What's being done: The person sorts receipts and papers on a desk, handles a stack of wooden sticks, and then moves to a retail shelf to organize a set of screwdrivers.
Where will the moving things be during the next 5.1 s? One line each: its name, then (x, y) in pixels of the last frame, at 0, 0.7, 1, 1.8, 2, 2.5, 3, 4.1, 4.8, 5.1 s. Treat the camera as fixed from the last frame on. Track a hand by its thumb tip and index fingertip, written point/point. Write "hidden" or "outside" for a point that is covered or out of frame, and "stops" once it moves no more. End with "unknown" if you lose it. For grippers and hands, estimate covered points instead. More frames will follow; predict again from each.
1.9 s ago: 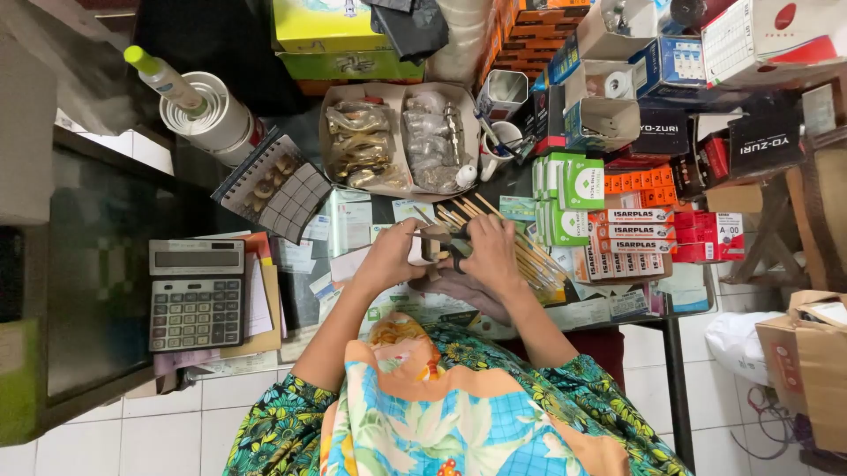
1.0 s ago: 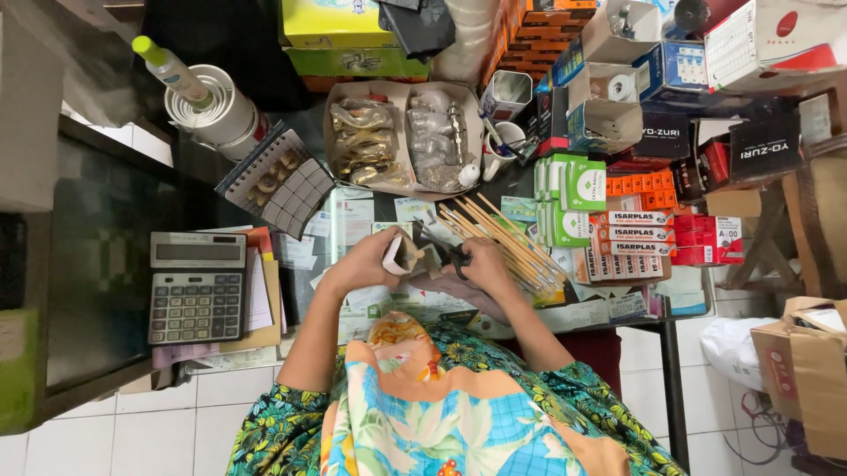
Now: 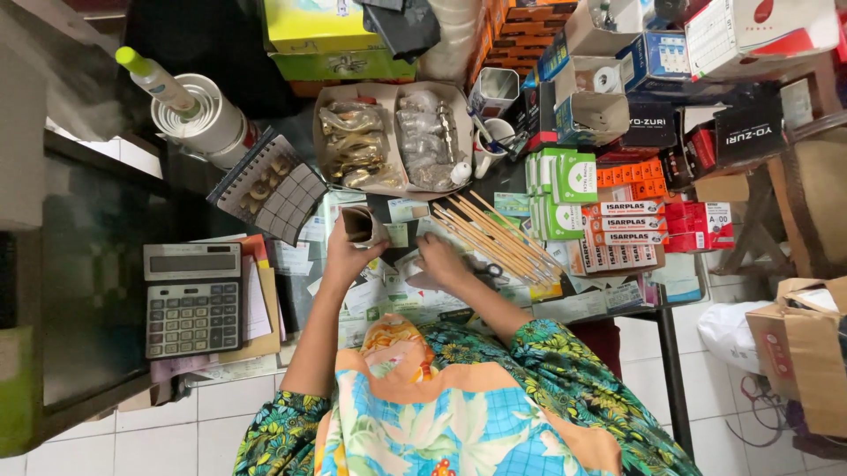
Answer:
long narrow cardboard box: (360, 226) (363, 240) (374, 270) (363, 316) (360, 379) (412, 382) (434, 361) (422, 252) (396, 218) (404, 216)
cardboard flap offcut: (410, 263) (417, 226) (420, 252) (436, 374) (431, 399) (436, 378) (465, 375) hidden hidden hidden
left hand: (387, 245)/(366, 211) (383, 257)/(361, 220) (387, 274)/(379, 242) (390, 347)/(375, 319) (383, 397)/(370, 366) (421, 409)/(415, 377) (447, 387)/(442, 363) (434, 272)/(419, 239) (410, 237)/(396, 209) (416, 238)/(397, 204)
right hand: (416, 262)/(417, 243) (420, 221)/(419, 219) (424, 239)/(422, 233) (444, 345)/(444, 341) (431, 378)/(431, 374) (441, 357)/(436, 355) (453, 375)/(447, 350) (493, 257)/(499, 249) (471, 260)/(477, 255) (474, 247)/(461, 236)

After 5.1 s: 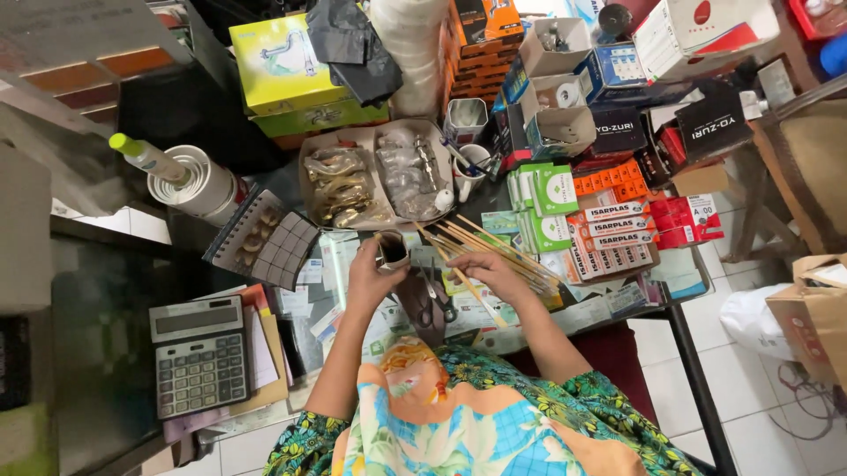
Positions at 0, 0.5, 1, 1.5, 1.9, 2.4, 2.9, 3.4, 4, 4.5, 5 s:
wooden-handled paintbrush: (470, 286) (509, 242) hidden hidden hidden hidden hidden hidden hidden hidden hidden
wooden-handled paintbrush: hidden hidden hidden (490, 266) (472, 224) (551, 189) (406, 239) hidden hidden hidden hidden
wooden-handled paintbrush: hidden hidden hidden hidden hidden hidden hidden hidden (489, 252) (473, 243) (493, 206)
left hand: (407, 270)/(386, 240) (410, 270)/(393, 240) (411, 262)/(390, 236) (418, 260)/(392, 231) (415, 260)/(392, 225) (408, 258)/(400, 253) (403, 255)/(401, 243) (406, 255)/(403, 241) (406, 252)/(403, 240) (405, 251)/(394, 231) (403, 267)/(375, 226)
right hand: (464, 271)/(450, 262) (468, 245)/(462, 242) (460, 241)/(460, 230) (467, 262)/(471, 256) (471, 220)/(469, 211) (493, 204)/(481, 206) (402, 248)/(405, 239) (467, 267)/(472, 259) (451, 252)/(447, 237) (469, 245)/(467, 239) (483, 209)/(498, 197)

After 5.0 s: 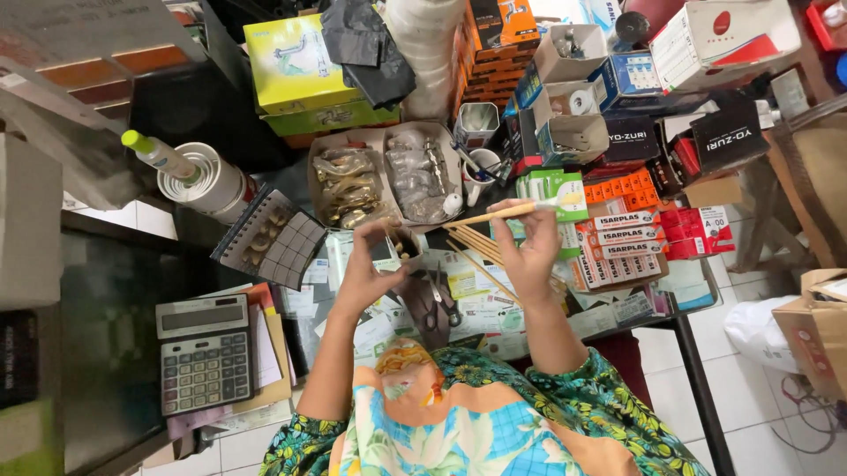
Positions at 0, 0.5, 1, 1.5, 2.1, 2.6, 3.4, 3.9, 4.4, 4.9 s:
wooden-handled paintbrush: (503, 213) (432, 225) (409, 243) hidden hidden hidden hidden hidden hidden hidden
wooden-handled paintbrush: hidden hidden hidden hidden (499, 261) (515, 233) (408, 207) hidden hidden hidden
wooden-handled paintbrush: hidden hidden hidden hidden hidden hidden hidden (502, 263) (484, 260) (489, 245)
left hand: (409, 271)/(383, 229) (419, 263)/(392, 227) (413, 258)/(401, 224) (406, 247)/(383, 211) (411, 264)/(395, 226) (404, 258)/(392, 234) (412, 261)/(393, 221) (408, 258)/(393, 229) stops
right hand: (493, 216)/(509, 205) (423, 244)/(437, 213) (408, 266)/(400, 227) (421, 266)/(411, 223) (460, 259)/(464, 249) (509, 207)/(505, 187) (398, 249)/(408, 241) (474, 257)/(475, 249) (455, 252)/(453, 244) (473, 224)/(478, 209)

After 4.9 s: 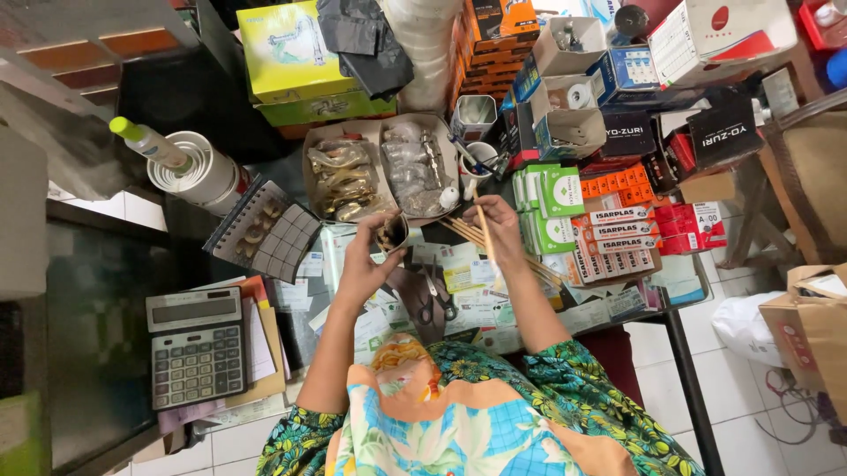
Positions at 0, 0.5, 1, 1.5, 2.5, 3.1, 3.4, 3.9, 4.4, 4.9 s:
wooden-handled paintbrush: (487, 238) (524, 207) hidden hidden hidden hidden hidden hidden hidden hidden
wooden-handled paintbrush: hidden hidden hidden (495, 260) (535, 189) (398, 237) hidden hidden hidden hidden
wooden-handled paintbrush: hidden hidden hidden hidden hidden hidden (504, 253) (483, 256) (553, 187) (453, 194)
right hand: (471, 217)/(476, 202) (432, 226)/(426, 223) (451, 206)/(449, 193) (468, 248)/(470, 241) (493, 197)/(491, 194) (418, 235)/(415, 201) (470, 238)/(475, 236) (457, 248)/(452, 229) (495, 198)/(491, 192) (405, 227)/(403, 222)

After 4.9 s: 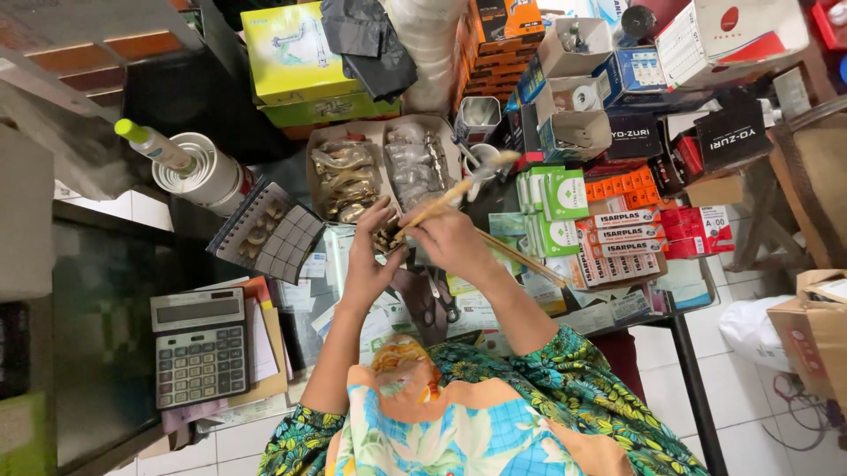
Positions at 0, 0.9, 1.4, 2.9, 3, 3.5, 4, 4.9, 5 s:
long narrow cardboard box: (390, 237) (387, 239) (397, 238) (393, 241) (394, 240) (394, 240) (400, 252) (409, 275) (410, 275)
wooden-handled paintbrush: (453, 194) (390, 239) (425, 236) hidden hidden hidden hidden hidden hidden
left hand: (408, 245)/(389, 209) (404, 242)/(389, 203) (414, 251)/(401, 233) (412, 244)/(392, 240) (420, 251)/(388, 236) (389, 232)/(389, 228) (394, 243)/(383, 243) (397, 308)/(394, 312) (406, 316)/(401, 318)
right hand: (404, 228)/(403, 223) (380, 249)/(381, 235) (443, 226)/(443, 223) (428, 223)/(425, 206) (413, 242)/(412, 226) (402, 239)/(399, 232) (406, 260)/(411, 253) (417, 292)/(418, 292) (416, 293)/(419, 291)

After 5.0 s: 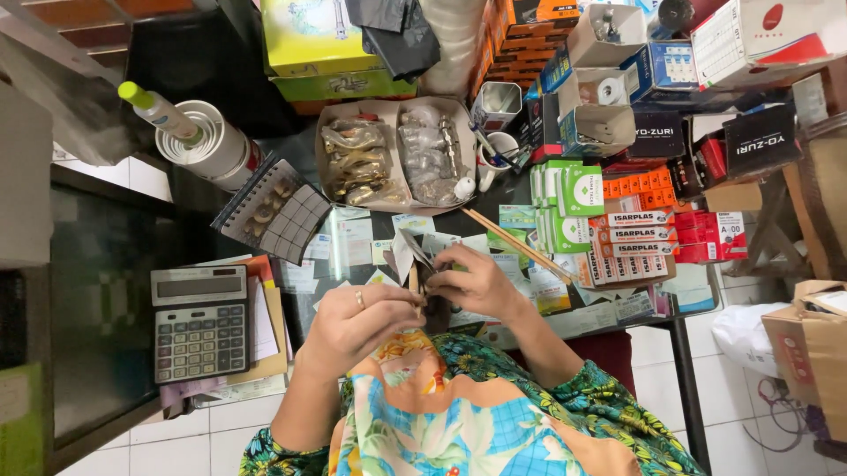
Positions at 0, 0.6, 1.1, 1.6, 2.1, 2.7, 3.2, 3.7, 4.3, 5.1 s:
left hand: (423, 314)/(418, 315) (426, 282)/(413, 281) (418, 271)/(412, 271) (451, 304)/(433, 256) (425, 274)/(430, 260) (433, 280)/(425, 276) (433, 268)/(441, 256) (436, 261)/(448, 253) (425, 269)/(438, 255) (420, 276)/(434, 246)
right hand: (427, 287)/(430, 284) (434, 272)/(436, 273) (429, 270)/(435, 268) (430, 256)/(435, 256) (439, 243)/(432, 245) (441, 259)/(436, 265) (456, 259)/(445, 261) (457, 258)/(449, 259) (432, 271)/(435, 272) (486, 225)/(493, 210)

